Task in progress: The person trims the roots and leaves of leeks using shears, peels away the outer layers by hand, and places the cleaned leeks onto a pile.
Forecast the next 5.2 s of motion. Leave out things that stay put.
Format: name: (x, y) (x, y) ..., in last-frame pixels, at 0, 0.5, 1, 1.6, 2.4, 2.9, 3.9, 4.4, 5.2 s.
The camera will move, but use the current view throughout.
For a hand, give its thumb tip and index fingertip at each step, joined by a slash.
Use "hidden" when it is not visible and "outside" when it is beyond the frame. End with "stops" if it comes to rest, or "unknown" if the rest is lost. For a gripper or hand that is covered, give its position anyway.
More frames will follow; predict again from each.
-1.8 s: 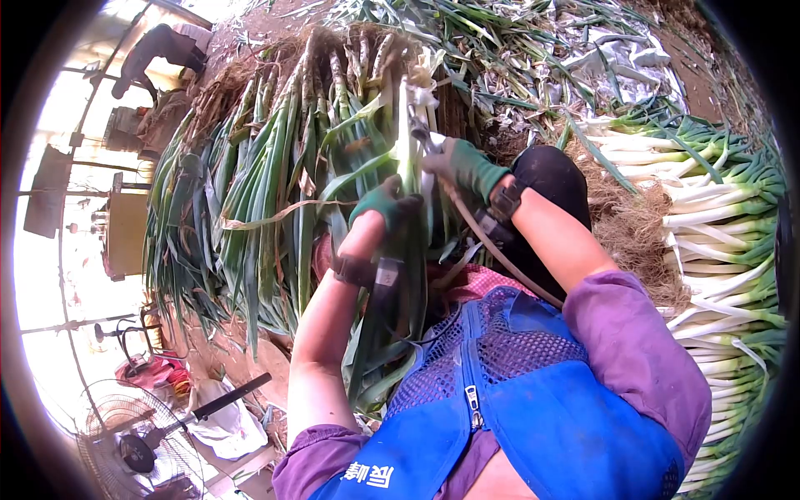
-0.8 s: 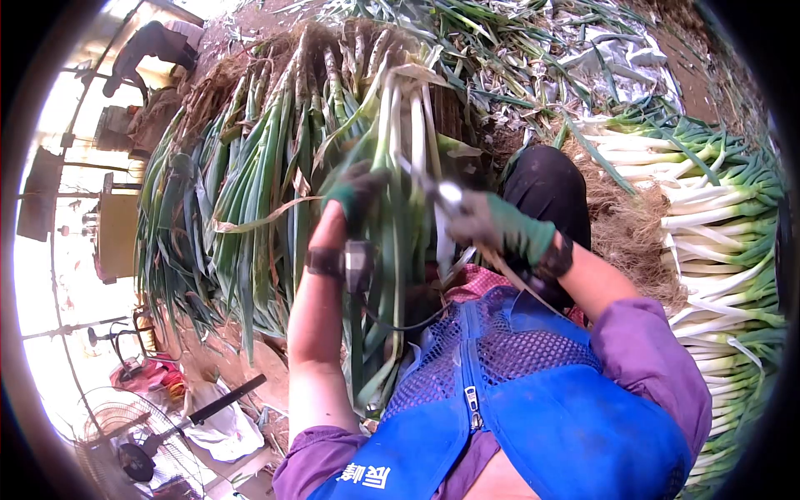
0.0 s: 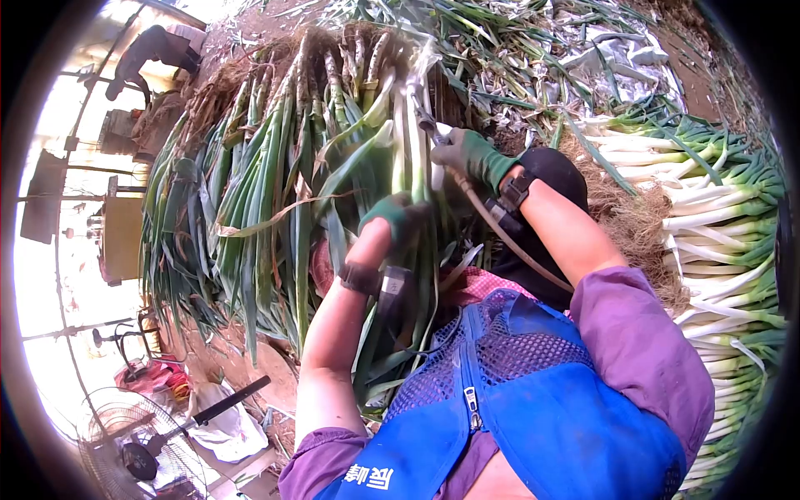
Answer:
air gun with hose: (432, 131) (434, 130) (450, 182) (447, 182) (457, 182) (437, 210) (429, 173) (432, 164) (463, 241)
long green leek: hidden (270, 172) (270, 172) (285, 179) (343, 178) (381, 188) (392, 194) (381, 194) (390, 194)
left hand: (430, 206)/(421, 213) (430, 205)/(422, 213) (355, 165)/(350, 173) (302, 183)/(276, 179) (361, 185)/(333, 155) (387, 174)/(382, 159) (395, 191)/(391, 172) (375, 199)/(384, 185) (402, 184)/(398, 179)
right hand: (438, 150)/(447, 153) (434, 145)/(441, 151) (451, 204)/(459, 202) (448, 211)/(449, 196) (453, 206)/(464, 207) (446, 241)/(455, 230) (430, 201)/(439, 199) (436, 193)/(445, 197) (480, 281)/(489, 265)

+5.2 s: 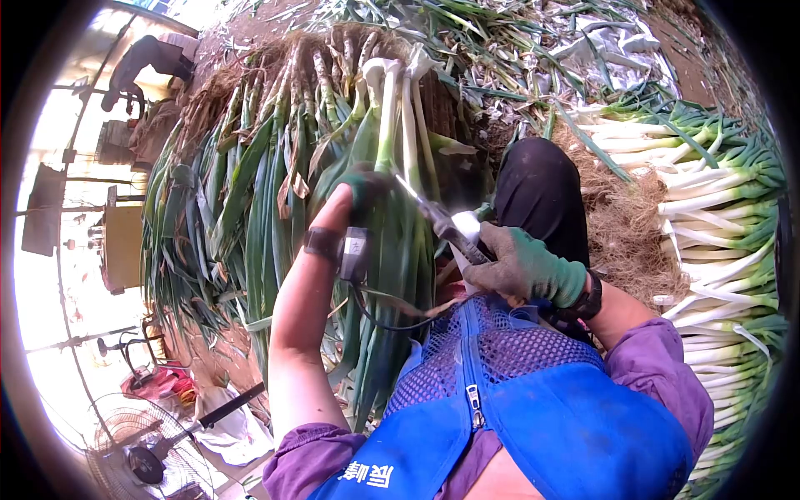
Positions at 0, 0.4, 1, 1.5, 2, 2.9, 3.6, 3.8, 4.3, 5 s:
air gun with hose: (450, 231) (443, 233) (452, 133) (459, 114) (455, 121) (460, 122) (429, 214) (431, 204) (426, 207) (426, 227)
long green leek: (381, 190) (383, 191) (383, 208) (375, 201) (375, 201) (375, 201) hidden hidden hidden hidden
long green leek: hidden hidden hidden (284, 170) (290, 193) (277, 178) (369, 189) (374, 188) (368, 191) (368, 195)
left hand: (392, 180)/(388, 175) (390, 186)/(382, 177) (383, 231)/(372, 238) (278, 155)/(250, 151) (291, 203)/(279, 207) (292, 160)/(291, 160) (357, 188)/(367, 179) (359, 191)/(373, 174) (351, 170)/(367, 162) (367, 181)/(368, 173)
right hand: (468, 270)/(478, 255) (459, 266)/(470, 251) (450, 163)/(460, 161) (458, 135)/(457, 128) (456, 141)/(450, 123) (453, 135)/(459, 139) (447, 249)/(429, 210) (446, 240)/(442, 216) (435, 240)/(444, 228) (450, 262)/(456, 239)

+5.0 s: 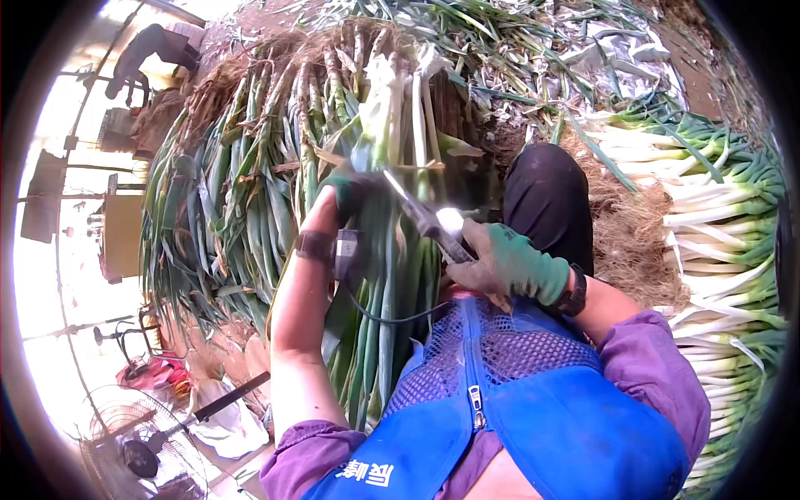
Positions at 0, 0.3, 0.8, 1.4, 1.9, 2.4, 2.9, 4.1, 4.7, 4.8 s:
air gun with hose: (436, 230) (437, 185) (434, 207) (449, 216) (445, 222) (436, 147) (454, 226) (429, 139) (414, 139) (421, 137)
long green leek: (375, 194) (385, 194) (375, 191) (386, 184) (377, 190) (392, 197) (375, 192) (379, 215) (354, 213) (363, 214)
left hand: (375, 180)/(376, 171) (384, 185)/(384, 172) (381, 178)/(367, 170) (400, 172)/(386, 167) (385, 178)/(388, 171) (389, 202)/(401, 189) (374, 172)/(383, 164) (377, 214)/(392, 215) (340, 194)/(382, 193) (353, 192)/(393, 192)
right hand: (460, 267)/(465, 243) (445, 218)/(449, 209) (446, 243)/(456, 230) (462, 254)/(474, 237) (457, 251)/(468, 242) (434, 167)/(444, 166) (471, 268)/(479, 257) (427, 163)/(439, 154) (421, 158)/(431, 166) (424, 158)/(436, 166)

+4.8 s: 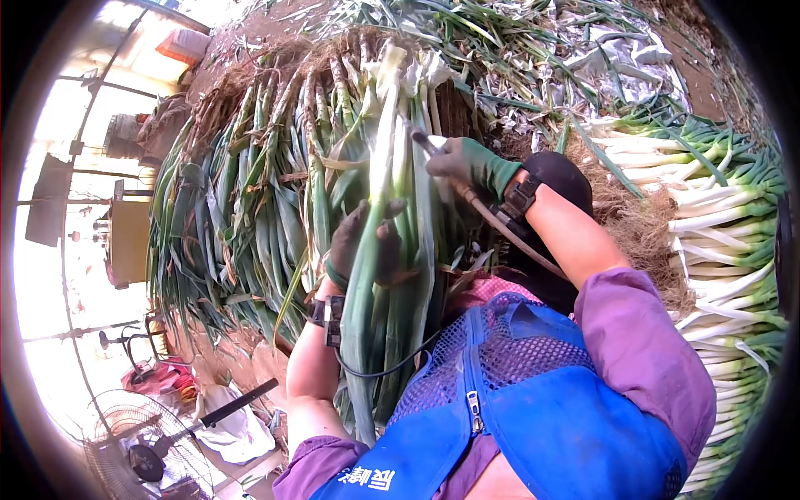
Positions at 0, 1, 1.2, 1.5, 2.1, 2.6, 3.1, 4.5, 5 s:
air gun with hose: (429, 147) (470, 182) (470, 183) (466, 187) (464, 235) (434, 201) (423, 199) (406, 125) (438, 160)
long green leek: (372, 225) (402, 220) (402, 220) hidden hidden hidden hidden hidden hidden
long green leek: (319, 196) (315, 201) (307, 202) (368, 193) (384, 195) (381, 199) (380, 198) (388, 207) (378, 209)
left hand: (362, 203)/(402, 203) (316, 200)/(322, 190) (310, 184)/(314, 181) (387, 177)/(366, 182) (372, 195)/(388, 187) (385, 169)/(386, 184) (385, 189)/(386, 189) (385, 203)/(391, 213) (350, 152)/(352, 157)
right hand: (433, 169)/(444, 176) (470, 206)/(480, 204) (471, 209)/(480, 203) (470, 217)/(472, 212) (478, 273)/(471, 241) (438, 227)/(440, 216) (433, 230)/(425, 205) (407, 143)/(418, 144) (441, 186)/(451, 180)

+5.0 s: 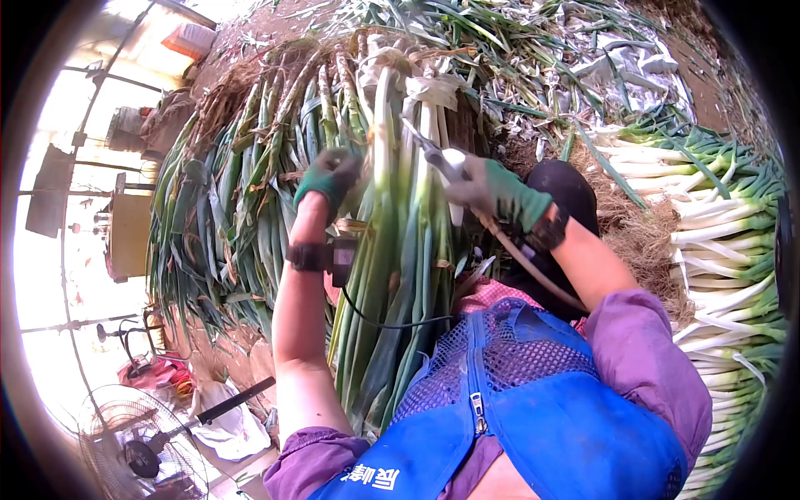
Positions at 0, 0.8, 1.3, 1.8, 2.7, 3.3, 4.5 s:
bunch of peeled leeks: hidden (408, 200) (411, 194) (395, 192) (406, 193) (361, 221) (365, 246)
left hand: (356, 154)/(357, 160) (358, 144)/(355, 151) (408, 168)/(392, 162) (344, 165)/(342, 165) (393, 190)/(398, 183) (310, 199)/(327, 190) (338, 233)/(355, 214)
right hand: (448, 192)/(457, 186) (433, 170)/(444, 174) (421, 158)/(423, 169) (414, 148)/(397, 156) (413, 159)/(404, 166) (384, 149)/(365, 167) (382, 181)/(374, 177)

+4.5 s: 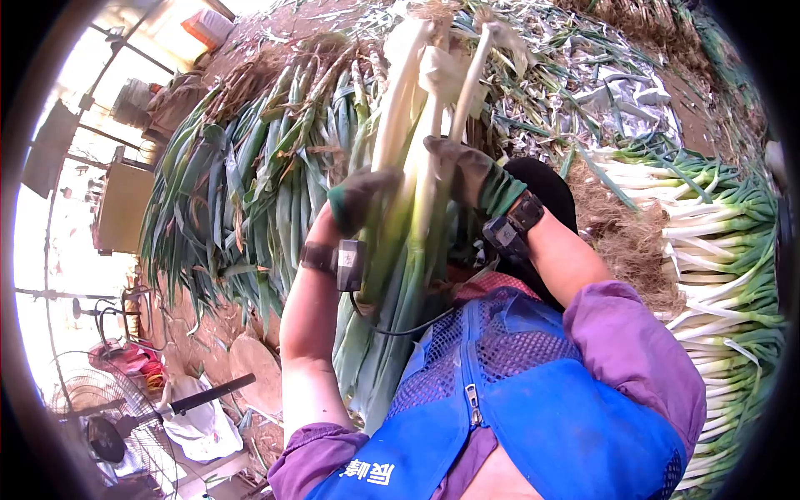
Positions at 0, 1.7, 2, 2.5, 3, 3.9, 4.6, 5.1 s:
bunch of peeled leeks: (405, 206) (394, 192) (400, 190) (402, 203) (392, 206) (380, 213) (371, 211) (403, 236)
loose outer leek leaves: hidden hidden hidden hidden hidden (458, 139) (477, 74) outside
left hand: (375, 196)/(397, 178) (419, 172)/(403, 125) (422, 183)/(410, 144) (426, 203)/(419, 161) (415, 194)/(411, 166) (376, 226)/(393, 191) (375, 220)/(385, 184) (406, 261)/(412, 225)
right hand: (439, 141)/(424, 143) (394, 102)/(402, 85) (452, 52)/(442, 51) (497, 20)/(494, 8) (451, 103)/(448, 103) (459, 85)/(439, 69) (469, 10)/(471, 2) outside

